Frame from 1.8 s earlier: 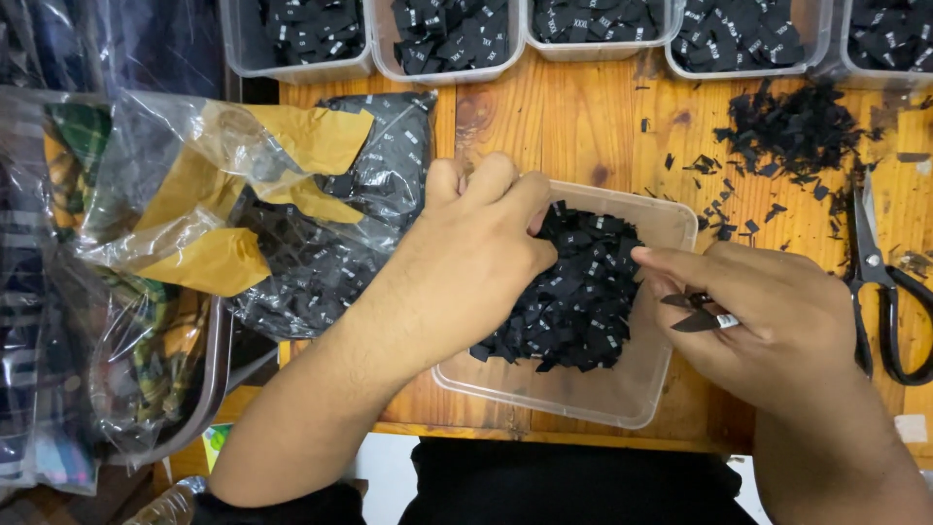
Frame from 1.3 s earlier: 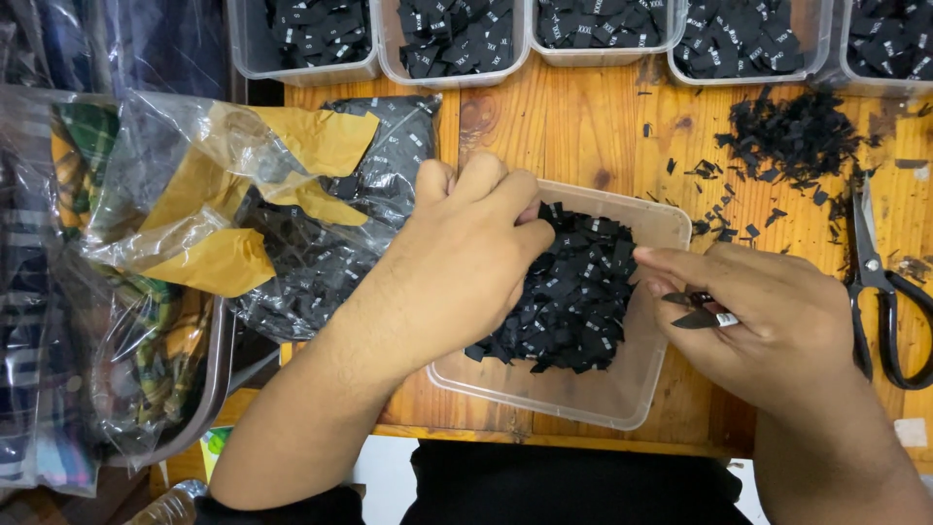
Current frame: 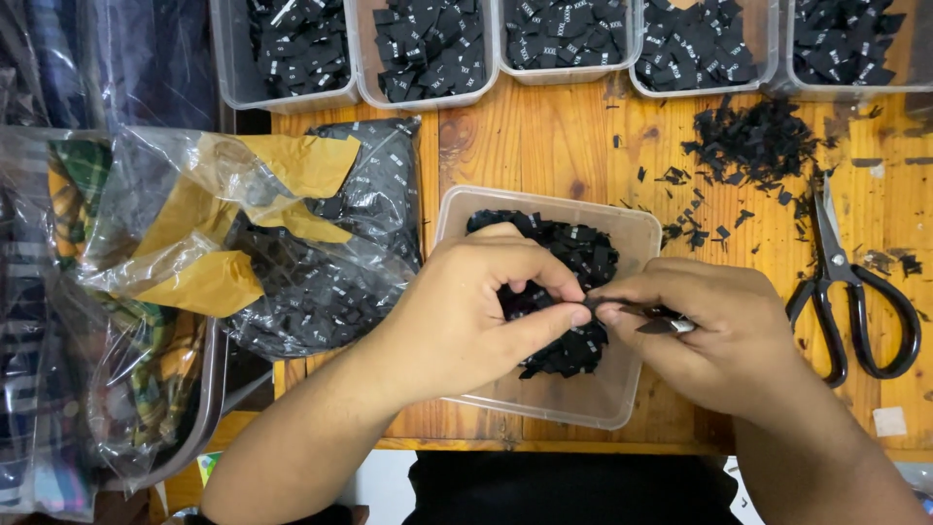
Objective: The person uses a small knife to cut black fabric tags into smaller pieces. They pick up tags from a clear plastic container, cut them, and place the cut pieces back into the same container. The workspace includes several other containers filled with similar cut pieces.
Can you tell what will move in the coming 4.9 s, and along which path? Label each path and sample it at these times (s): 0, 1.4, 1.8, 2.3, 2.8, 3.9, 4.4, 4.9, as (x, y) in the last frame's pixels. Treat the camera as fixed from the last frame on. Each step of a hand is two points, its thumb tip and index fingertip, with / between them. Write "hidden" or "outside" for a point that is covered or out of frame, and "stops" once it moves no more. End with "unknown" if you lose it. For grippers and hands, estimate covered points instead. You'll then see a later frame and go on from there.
small black thread snips: (665, 321) (682, 303) (762, 274) (819, 265) (801, 279) (674, 287) (671, 291) (773, 250)
black fabric scrap: (590, 305) (584, 278) (653, 209) hidden hidden hidden hidden hidden
black fabric scrap: hidden hidden hidden hidden hidden (600, 268) (595, 264) (708, 142)
left hand: (582, 313)/(577, 305) (573, 283)/(571, 268) (645, 223)/(654, 209) (685, 214)/(681, 221) (562, 270)/(538, 256) (585, 271)/(593, 274) (583, 266)/(591, 253) (705, 145)/(707, 135)
right hand: (599, 315)/(592, 303) (594, 323)/(603, 285) (699, 237)/(690, 233) (749, 222)/(731, 216) (730, 236)/(718, 225) (615, 280)/(615, 284) (606, 293)/(626, 310) (711, 214)/(691, 209)

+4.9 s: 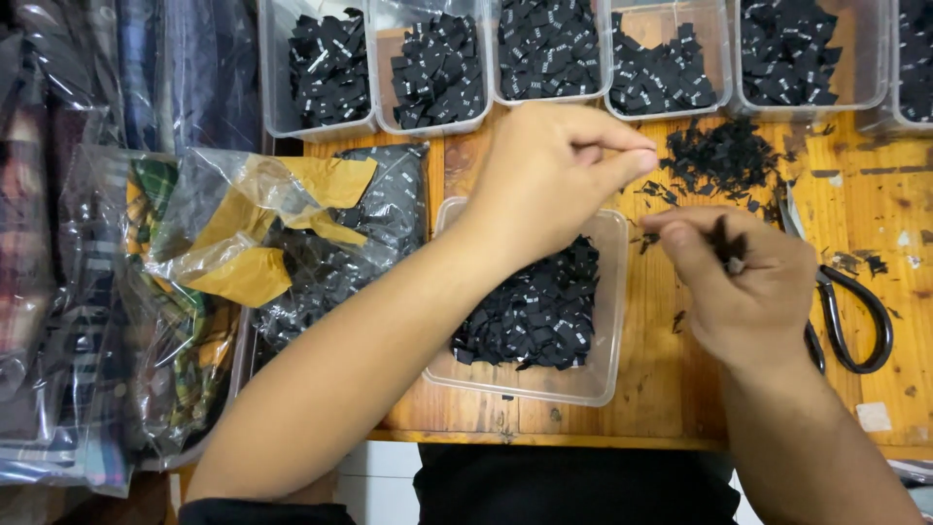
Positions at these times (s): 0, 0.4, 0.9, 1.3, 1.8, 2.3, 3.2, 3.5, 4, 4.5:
small black thread snips: (727, 249) (797, 252) (886, 253) (852, 271) (830, 270) (825, 274) (767, 278) (763, 282) (639, 304) (654, 291)
left hand: (657, 160)/(660, 152) (677, 181)/(663, 200) (659, 176)/(658, 184) (524, 253)/(522, 258) (453, 254)/(446, 273) (452, 293)/(479, 310) (501, 269)/(490, 296) (505, 265)/(510, 286) (540, 295)/(549, 295) (536, 285)/(544, 289)
right hand: (673, 220)/(657, 217) (737, 218)/(704, 213) (856, 230)/(820, 185) (812, 246)/(804, 200) (785, 248)/(785, 201) (775, 252)/(780, 208) (710, 250)/(719, 209) (710, 253)/(721, 211) (586, 312)/(581, 259) (604, 281)/(603, 284)

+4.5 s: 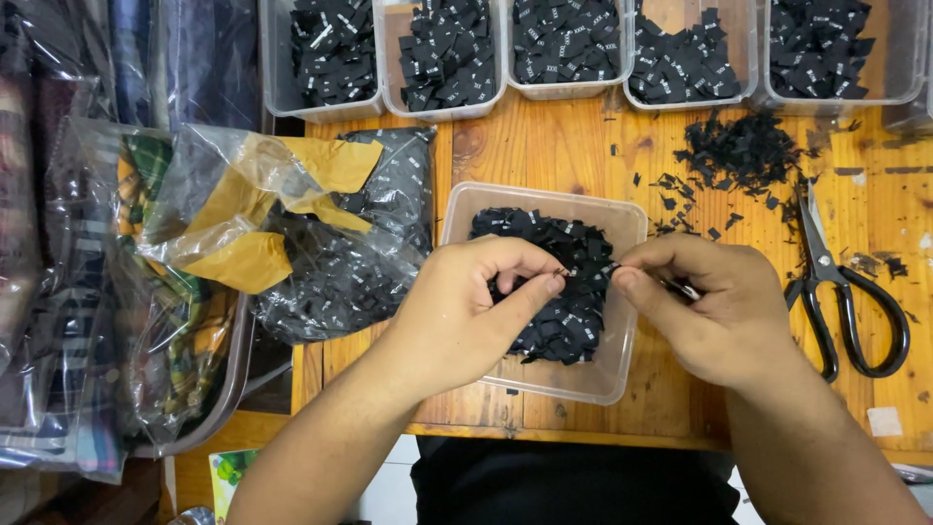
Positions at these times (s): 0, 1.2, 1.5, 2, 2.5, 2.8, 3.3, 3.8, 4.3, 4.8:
small black thread snips: (676, 287) (663, 308) (749, 253) (795, 254) (681, 253) (685, 253) (686, 273) (654, 296) (656, 284) (643, 309)
tiny fabric scrap: (566, 273) (559, 263) (615, 189) hidden hidden hidden hidden hidden hidden hidden
left hand: (557, 278)/(564, 283) (553, 264)/(556, 266) (608, 190)/(605, 221) (669, 211)/(626, 223) (496, 328)/(496, 342) (511, 320)/(503, 337) (527, 318)/(518, 319) (562, 327)/(550, 319) (569, 332)/(561, 327) (546, 310)/(546, 310)
right hand: (623, 276)/(622, 278) (599, 311)/(620, 319) (682, 232)/(678, 250) (736, 217)/(730, 227) (625, 257)/(676, 222) (630, 253)/(679, 222) (625, 269)/(655, 223) (587, 297)/(594, 304) (599, 284)/(601, 292) (581, 327)/(562, 286)

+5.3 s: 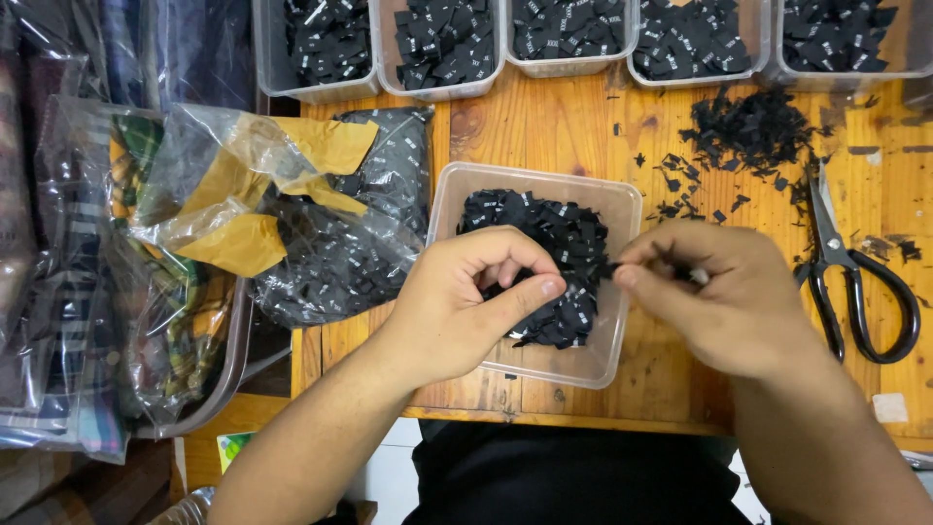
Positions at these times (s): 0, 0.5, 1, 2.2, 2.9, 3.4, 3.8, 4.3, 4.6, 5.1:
small black thread snips: (685, 271) (764, 210) (785, 205) (783, 197) (642, 261) (670, 268) (633, 291) (644, 298) (626, 306) (661, 270)
shallow clear container of black tags: (531, 273) (531, 273) (531, 273) (531, 273) (541, 279) (553, 281) (550, 278) (543, 249) stops
small black fabric tag: (608, 271) (699, 194) (714, 188) (742, 176) hidden hidden hidden hidden hidden hidden
black size tag with white print: hidden hidden hidden hidden hidden hidden hidden (529, 298) (568, 285) (552, 244)
left hand: (556, 285)/(556, 285) (611, 260)/(595, 273) (708, 189)/(714, 189) (757, 198)/(752, 164) (523, 262)/(551, 263) (500, 289)/(503, 293) (504, 313)/(490, 321) (527, 302)/(527, 300) (563, 306)/(573, 263) (554, 257)/(552, 224)
right hand: (623, 276)/(619, 274) (707, 197)/(717, 209) (724, 198)/(727, 197) (730, 192)/(721, 192) (632, 262)/(612, 198) (631, 245)/(630, 209) (607, 286)/(591, 256) (602, 291)/(591, 269) (581, 312)/(578, 271) (612, 270)/(607, 275)

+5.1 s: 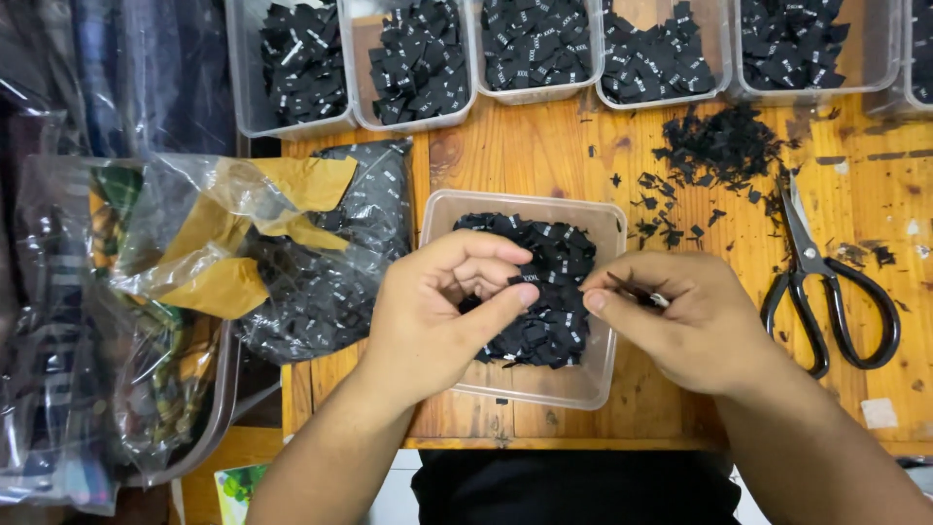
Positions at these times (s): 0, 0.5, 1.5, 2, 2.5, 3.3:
small black thread snips: (641, 295) (645, 282) (680, 281) (652, 301) (683, 273) (669, 268)
small black fabric tag: hidden hidden hidden (582, 293) (605, 268) (587, 266)
left hand: (531, 291)/(526, 258) (534, 284)/(538, 262) (536, 293)/(529, 251) (575, 326)/(575, 257) (603, 294)/(607, 261) (578, 291)/(579, 291)
right hand: (592, 296)/(589, 301) (593, 293)/(591, 288) (615, 271)/(610, 253) (588, 301)/(592, 297) (607, 283)/(603, 292) (598, 297)/(603, 289)

